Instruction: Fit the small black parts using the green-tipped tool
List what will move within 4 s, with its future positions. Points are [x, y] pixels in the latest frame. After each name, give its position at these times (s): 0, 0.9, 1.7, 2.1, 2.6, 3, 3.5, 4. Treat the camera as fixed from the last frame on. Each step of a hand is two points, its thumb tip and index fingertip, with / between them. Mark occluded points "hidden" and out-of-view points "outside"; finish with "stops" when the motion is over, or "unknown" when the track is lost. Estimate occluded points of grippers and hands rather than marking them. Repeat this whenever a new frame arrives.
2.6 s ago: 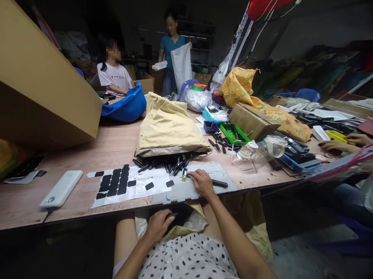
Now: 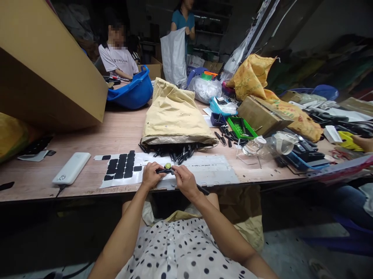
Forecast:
small green-tipped hammer with black handle: [187, 179] [202, 175] [206, 168] stops
black pen-shaped plastic part: [164, 170] [165, 172] [166, 180] hidden hidden hidden hidden hidden
black pen-shaped plastic part: hidden hidden hidden hidden hidden hidden [158, 167] [166, 170]
left hand: [163, 173]/[164, 171] [163, 174]/[164, 171] [168, 181]/[169, 181] [166, 206]/[167, 206] [156, 158]/[157, 161] [144, 149]/[140, 151] [157, 170]/[157, 168] [164, 173]/[165, 170]
right hand: [175, 172]/[168, 166] [189, 168]/[183, 166] [194, 165]/[189, 163] [194, 165]/[190, 163] [195, 165]/[190, 163] [194, 166]/[190, 164] [195, 165]/[190, 163] [196, 165]/[193, 164]

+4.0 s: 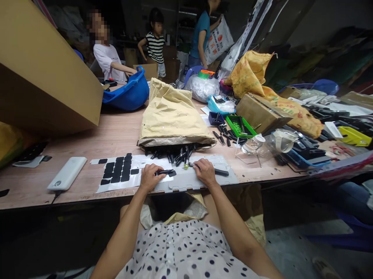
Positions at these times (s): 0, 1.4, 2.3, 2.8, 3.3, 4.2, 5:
small green-tipped hammer with black handle: [206, 169] [193, 175] [199, 171] [199, 170] [199, 170] [199, 171] [186, 178]
black pen-shaped plastic part: [164, 172] [164, 172] [173, 199] hidden hidden hidden hidden
left hand: [163, 174]/[163, 172] [163, 174]/[163, 172] [171, 199]/[172, 197] [163, 208]/[167, 206] [162, 169]/[165, 170] [153, 173]/[155, 169] [161, 174]/[162, 172]
right hand: [195, 165]/[192, 165] [181, 170]/[176, 167] [186, 171]/[184, 170] [187, 171]/[184, 170] [187, 172]/[184, 170] [188, 172]/[185, 170] [174, 176]/[168, 173]

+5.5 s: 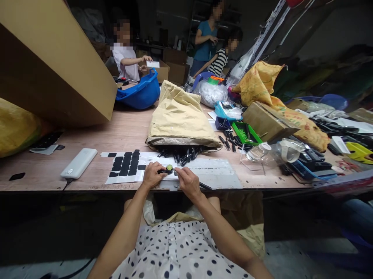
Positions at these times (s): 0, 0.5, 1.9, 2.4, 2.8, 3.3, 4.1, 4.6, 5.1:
small green-tipped hammer with black handle: [189, 178] [198, 174] [199, 169] [199, 170] [198, 169] [199, 170] [192, 177] [196, 176] [205, 171]
black pen-shaped plastic part: hidden hidden hidden hidden [173, 157] [166, 174] stops
left hand: [165, 173]/[166, 171] [165, 175]/[166, 171] [169, 210]/[172, 209] [179, 171]/[179, 174] [175, 159]/[174, 155] [165, 176]/[167, 174] stops
right hand: [177, 173]/[172, 169] [187, 170]/[182, 168] [188, 170]/[187, 169] [189, 171]/[187, 169] [189, 170]/[187, 169] [190, 171]/[188, 168] [182, 173]/[178, 173] [186, 172]/[181, 171] [194, 167]/[191, 166]

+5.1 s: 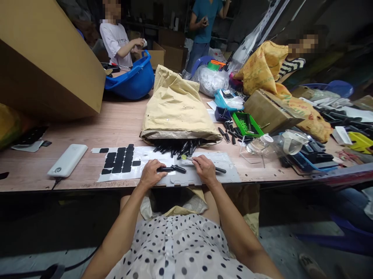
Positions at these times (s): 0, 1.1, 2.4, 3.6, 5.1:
small green-tipped hammer with black handle: [203, 164] [201, 164] [188, 169] [196, 167] [195, 168]
black pen-shaped plastic part: [166, 169] [177, 168] [160, 168] [173, 199] hidden
left hand: [165, 171]/[166, 168] [178, 170]/[179, 166] [165, 168]/[165, 167] [173, 200]/[175, 197] [162, 167]/[161, 165]
right hand: [193, 160]/[189, 160] [189, 161]/[188, 160] [176, 167]/[174, 165] [185, 164]/[184, 162] [184, 164]/[182, 162]

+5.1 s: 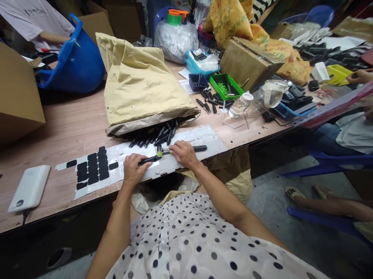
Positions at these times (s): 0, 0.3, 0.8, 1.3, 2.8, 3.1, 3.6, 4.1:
small green-tipped hammer with black handle: [182, 151] [177, 156] [175, 159] [182, 151] [182, 146] stops
black pen-shaped plastic part: hidden hidden hidden hidden hidden hidden [138, 143] [147, 160]
right hand: [170, 150]/[168, 149] [165, 155]/[162, 154] [162, 159]/[158, 157] [169, 151]/[166, 150] [171, 149]/[170, 147] stops

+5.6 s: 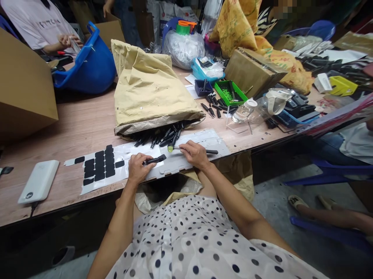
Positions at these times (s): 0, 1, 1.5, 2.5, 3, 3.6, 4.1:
small green-tipped hammer with black handle: [193, 150] [193, 147] [192, 147] [186, 152] [179, 160] [189, 152] [190, 151]
left hand: [152, 163]/[152, 160] [165, 191]/[167, 192] [150, 140]/[150, 141] [155, 161]/[156, 157] stops
right hand: [180, 149]/[177, 148] [181, 149]/[180, 148] [180, 149]/[180, 148] [174, 151]/[173, 151] [165, 158]/[162, 157] [176, 151]/[173, 150] [177, 153]/[177, 152]

